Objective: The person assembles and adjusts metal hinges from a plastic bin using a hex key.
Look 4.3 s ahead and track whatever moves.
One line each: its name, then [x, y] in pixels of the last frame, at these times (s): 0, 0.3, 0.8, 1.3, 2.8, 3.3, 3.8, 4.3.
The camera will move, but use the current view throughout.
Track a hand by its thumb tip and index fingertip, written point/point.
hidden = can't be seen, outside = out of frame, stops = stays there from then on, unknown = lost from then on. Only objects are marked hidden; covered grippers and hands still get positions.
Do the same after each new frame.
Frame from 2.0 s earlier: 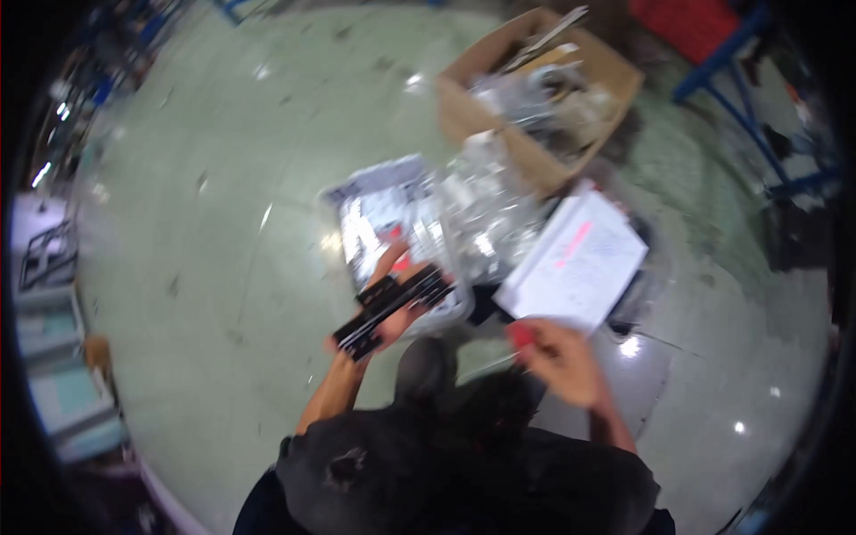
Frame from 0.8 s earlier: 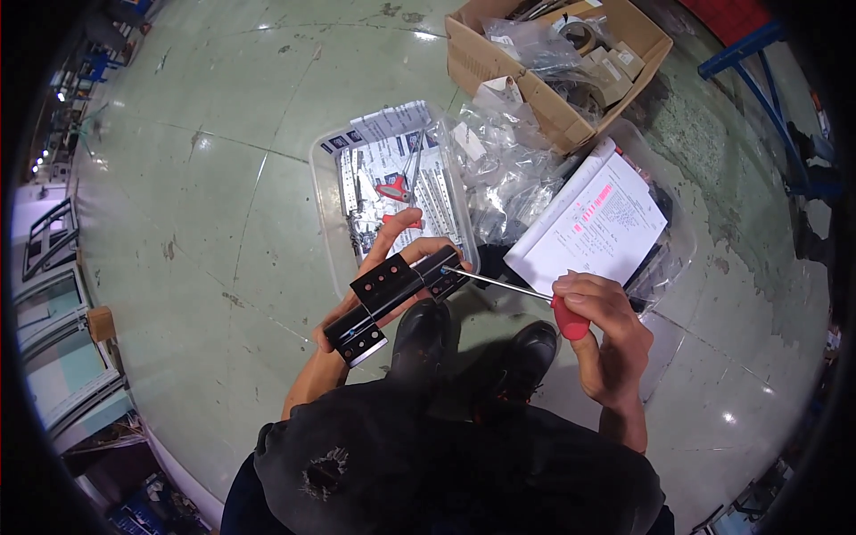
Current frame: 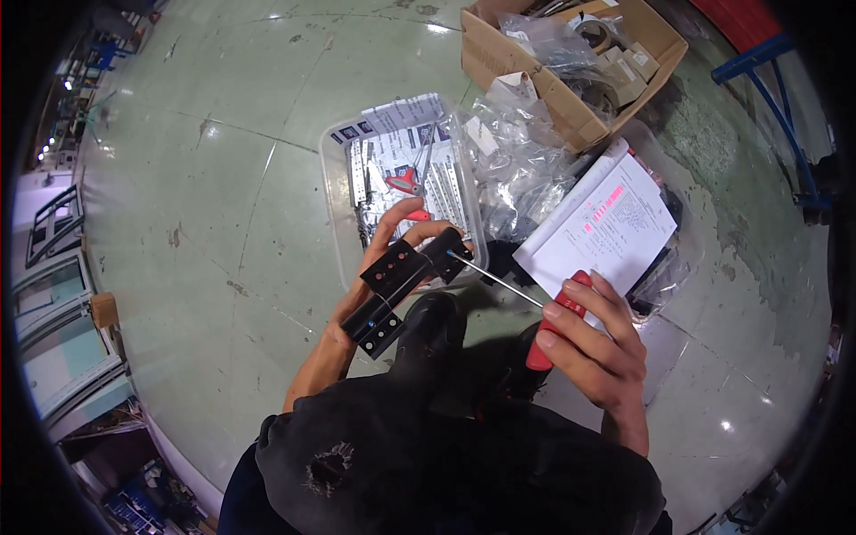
black metal hinge: [401, 289] [412, 291] [408, 291] [428, 299] [424, 304] [435, 319] [465, 316] [440, 309]
red T-handle hex key: [556, 321] [561, 316] [546, 324] [565, 304] [557, 316] [569, 310] [593, 312] [578, 314]
left hand: [416, 266]/[421, 196] [427, 266]/[410, 192] [368, 348]/[413, 201] [398, 354]/[430, 219] [445, 295]/[423, 225] [417, 361]/[448, 231] [447, 387]/[475, 236] [417, 363]/[449, 227]
right hand: [544, 346]/[543, 337] [552, 339]/[594, 294] [548, 331]/[556, 289] [579, 296]/[574, 275] [544, 310]/[535, 305] [546, 336]/[585, 262] [604, 305]/[609, 275] [554, 324]/[600, 270]

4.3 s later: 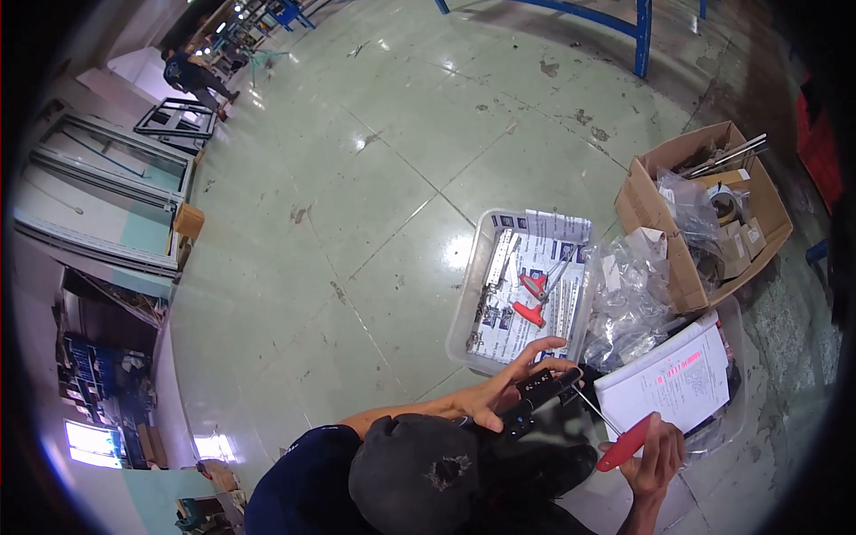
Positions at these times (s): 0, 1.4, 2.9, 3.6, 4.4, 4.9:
black metal hinge: [532, 399] [525, 403] [522, 400] [511, 408] [528, 401] [519, 387]
red T-handle hex key: [626, 443] [620, 444] [631, 427] [617, 451] [600, 458] [602, 450]
left hand: [500, 431]/[563, 339] [514, 438]/[538, 327] [540, 393]/[545, 329] [538, 383]/[533, 324] [538, 401]/[552, 337] [542, 378]/[545, 323]
right hand: [604, 445]/[658, 413] [624, 434]/[594, 444] [600, 433]/[652, 399] [598, 452]/[606, 442] [576, 460]/[637, 424] [584, 447]/[628, 418]

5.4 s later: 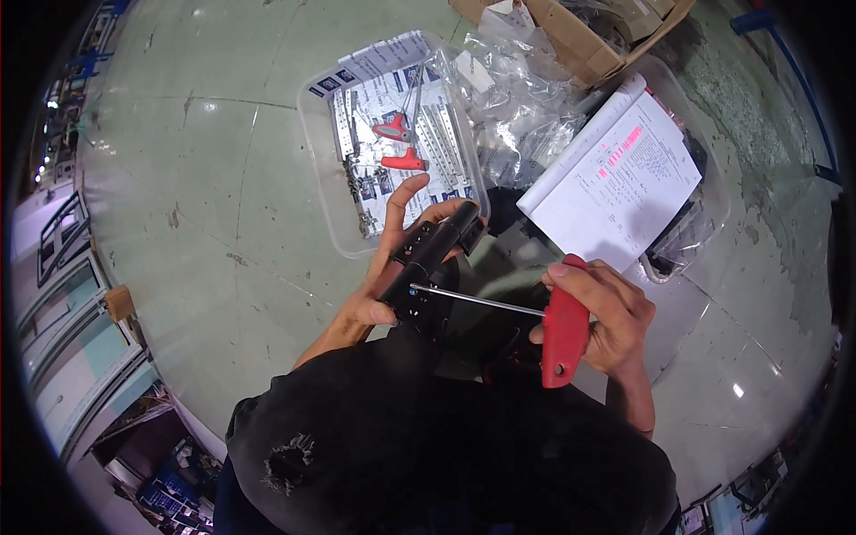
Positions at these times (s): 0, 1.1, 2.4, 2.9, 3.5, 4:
red T-handle hex key: [563, 322] [575, 313] [568, 303] [567, 315] [571, 295] [566, 291]
left hand: [396, 309]/[426, 173] [415, 319]/[425, 178] [427, 322]/[410, 172] [425, 320]/[408, 172] [427, 311]/[418, 172] [431, 312]/[415, 165]
right hand: [526, 329]/[555, 262] [569, 302]/[557, 274] [553, 322]/[554, 300] [567, 307]/[572, 273] [565, 296]/[593, 244] [560, 291]/[564, 266]

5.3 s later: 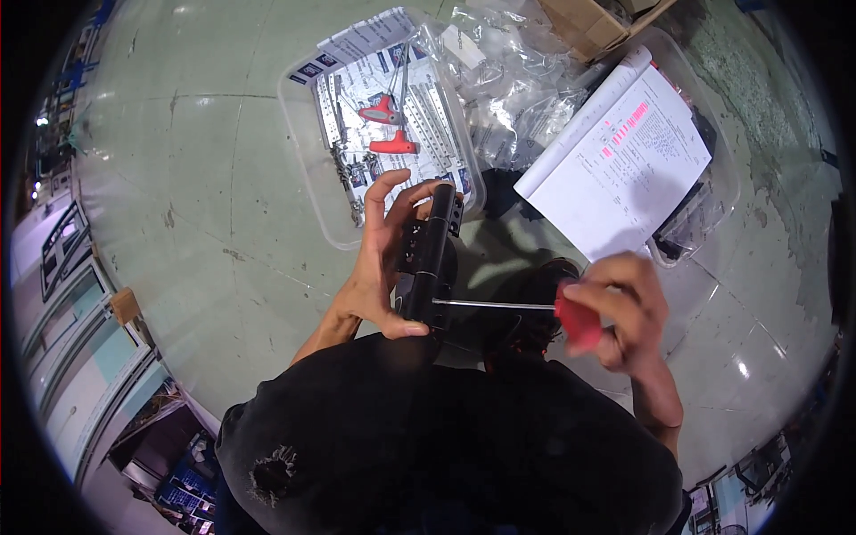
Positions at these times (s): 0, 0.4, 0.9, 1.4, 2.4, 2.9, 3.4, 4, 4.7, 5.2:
black metal hinge: [431, 257] [423, 244] [426, 248] [416, 251] [402, 251] [402, 249] [457, 276] [464, 280] [439, 207] [437, 208]
red T-handle hex key: [575, 316] [569, 309] [566, 289] [558, 319] [547, 300] [524, 253] [524, 253] [524, 253] [498, 267] [504, 257]
left hand: [428, 331]/[401, 165] [423, 319]/[395, 156] [425, 322]/[398, 159] [411, 324]/[388, 159] [402, 323]/[365, 174] [359, 263]/[403, 189] [450, 294]/[459, 273] [463, 257]/[452, 285] [428, 211]/[440, 205] [425, 210]/[437, 188]
right hand: [568, 312]/[572, 299] [567, 305]/[589, 252] [547, 307]/[552, 273] [541, 328]/[553, 280] [528, 314]/[537, 305] [534, 280]/[548, 264] [478, 262]/[490, 273] [491, 273]/[505, 288] [491, 280]/[501, 259] [570, 229]/[536, 226]

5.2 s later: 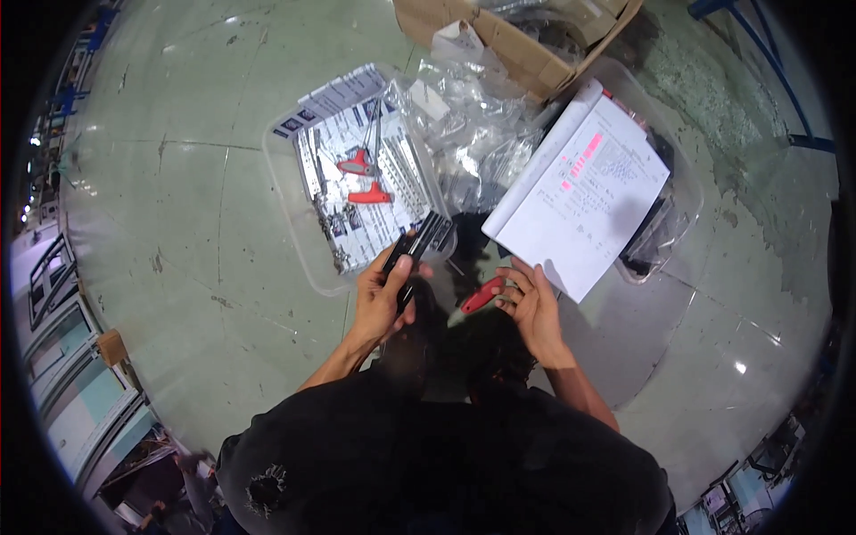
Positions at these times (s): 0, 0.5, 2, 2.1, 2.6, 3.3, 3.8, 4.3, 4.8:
black metal hinge: [415, 254] [436, 278] [433, 257] [455, 261] [477, 265] [531, 258] [597, 174] [610, 151] [614, 155]
white paper pad with pink marks: [579, 187] [583, 191] [539, 9] stops
left hand: [404, 257]/[413, 236] [406, 265]/[417, 290] [415, 270]/[420, 265] [425, 271]/[431, 270] [440, 259]/[445, 263] [497, 292]/[505, 289] [562, 205]/[557, 161] [576, 181]/[570, 153] [577, 187]/[582, 163]
right hand: [541, 263]/[508, 264] [550, 249]/[529, 242] [496, 252]/[484, 242] [487, 264]/[475, 258] [495, 253]/[480, 274] [548, 226]/[528, 232] [579, 204]/[590, 182] [589, 165]/[593, 159] [585, 178]/[598, 166]

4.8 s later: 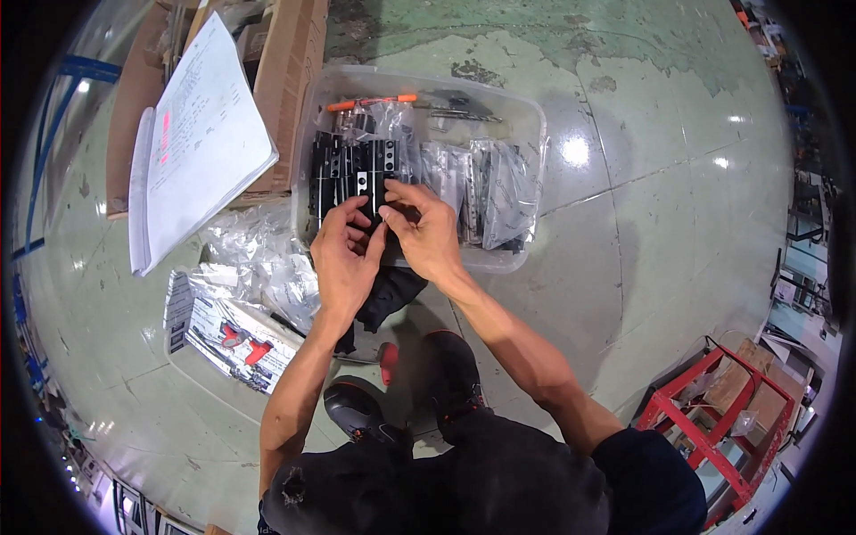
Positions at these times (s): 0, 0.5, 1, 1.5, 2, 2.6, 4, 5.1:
black metal hinge: [376, 181] [381, 200] stops
clear bag with hinge parts: [506, 194] [506, 194] [523, 186] [371, 273] [373, 219] [528, 149] [362, 134] [298, 351]
bunch of clear bags of metal parts: [452, 178] [452, 178] [452, 178] [452, 178] [543, 175] [549, 154] [569, 166] [516, 180]
left hand: [380, 227]/[367, 202] [418, 322]/[415, 318] [390, 317]/[385, 307] [363, 302]/[375, 278] [385, 239]/[420, 227] [537, 179]/[501, 136] [297, 108]/[323, 89] [265, 389]/[284, 360]
right hand: [382, 211]/[390, 184] [444, 221]/[454, 218] [517, 208]/[525, 209] [506, 248]/[536, 220] [546, 173]/[548, 184] [543, 165]/[549, 171] [583, 179]/[605, 167] [495, 200]/[517, 176]

